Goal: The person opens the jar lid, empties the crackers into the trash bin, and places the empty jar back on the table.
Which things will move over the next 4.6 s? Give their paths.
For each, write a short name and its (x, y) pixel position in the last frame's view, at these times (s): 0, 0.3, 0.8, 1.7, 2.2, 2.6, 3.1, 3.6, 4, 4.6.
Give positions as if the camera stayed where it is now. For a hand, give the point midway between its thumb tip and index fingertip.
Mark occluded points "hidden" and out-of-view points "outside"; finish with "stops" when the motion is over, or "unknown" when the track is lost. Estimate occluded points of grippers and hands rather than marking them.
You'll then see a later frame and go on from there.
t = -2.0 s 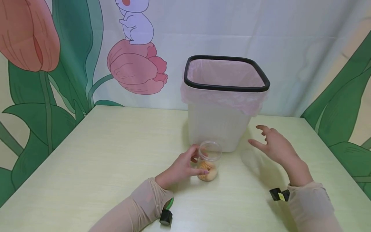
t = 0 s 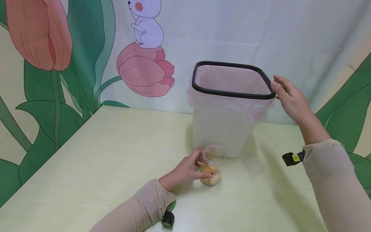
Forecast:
clear plastic jar: (212, 166) (212, 166) (212, 166) (212, 165) (205, 155) (196, 144) (189, 137) (181, 127) (178, 116) (174, 95)
bunch of golden crackers: (210, 176) (210, 176) (210, 176) (209, 176) (202, 164) (194, 154) (188, 148) (180, 139) (177, 129) (170, 106)
left hand: (204, 160) (204, 161) (206, 159) (206, 157) (201, 147) (192, 137) (186, 132) (180, 122) (176, 112) (173, 92)

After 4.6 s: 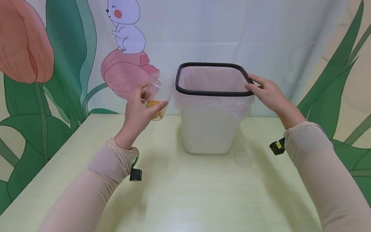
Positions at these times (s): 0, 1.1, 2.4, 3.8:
clear plastic jar: (159, 98) (168, 72) (173, 70) (176, 71)
bunch of golden crackers: (155, 110) (159, 83) hidden hidden
left hand: (157, 95) (167, 79) (171, 76) (173, 76)

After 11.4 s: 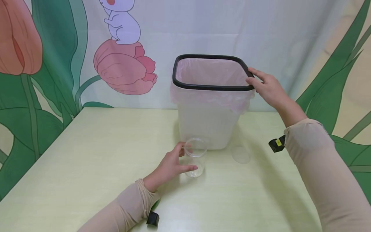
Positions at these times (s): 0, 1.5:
right hand: (236, 77) (243, 82)

